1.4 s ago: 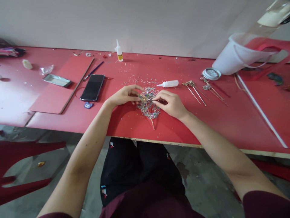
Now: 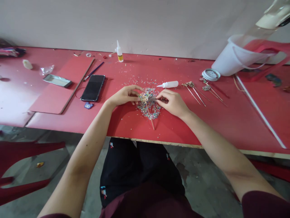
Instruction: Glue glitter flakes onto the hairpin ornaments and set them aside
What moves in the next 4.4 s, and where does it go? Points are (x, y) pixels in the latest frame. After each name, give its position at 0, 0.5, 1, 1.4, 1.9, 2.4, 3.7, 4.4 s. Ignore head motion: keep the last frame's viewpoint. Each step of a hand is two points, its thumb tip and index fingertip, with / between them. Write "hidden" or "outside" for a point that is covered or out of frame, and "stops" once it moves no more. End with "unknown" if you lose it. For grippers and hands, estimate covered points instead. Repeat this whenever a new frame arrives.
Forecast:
left hand: (141, 100)/(143, 92) (141, 99)/(144, 92) (143, 101)/(146, 93) (144, 101)/(146, 93) (144, 101)/(146, 93) (144, 101)/(147, 93) (144, 102)/(148, 94) (145, 103)/(150, 95)
right hand: (156, 101)/(157, 101) (152, 99)/(153, 101) (150, 99)/(153, 103) (150, 100)/(154, 103) (150, 100)/(154, 103) (151, 99)/(156, 103) (151, 98)/(155, 103) (150, 104)/(155, 104)

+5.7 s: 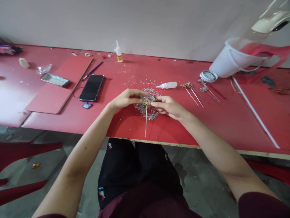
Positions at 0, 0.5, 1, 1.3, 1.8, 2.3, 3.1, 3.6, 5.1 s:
gold hairpin with ornament head: (146, 114) (147, 114) (147, 112) (146, 110) (145, 110) (146, 110) (148, 111) (149, 105) (149, 106)
left hand: (143, 102)/(149, 96) (143, 102)/(149, 96) (143, 101)/(148, 94) (141, 99)/(146, 92) (140, 98)/(142, 90) (139, 98)/(141, 89) (138, 94)/(141, 89) (140, 95)/(143, 95) (133, 88)/(131, 93)
right hand: (150, 104)/(154, 105) (149, 104)/(152, 105) (151, 102)/(153, 102) (156, 97)/(155, 97) (155, 97)/(157, 100) (146, 106)/(149, 108) (146, 110)/(150, 112) (151, 109)/(152, 111) (157, 101)/(154, 101)

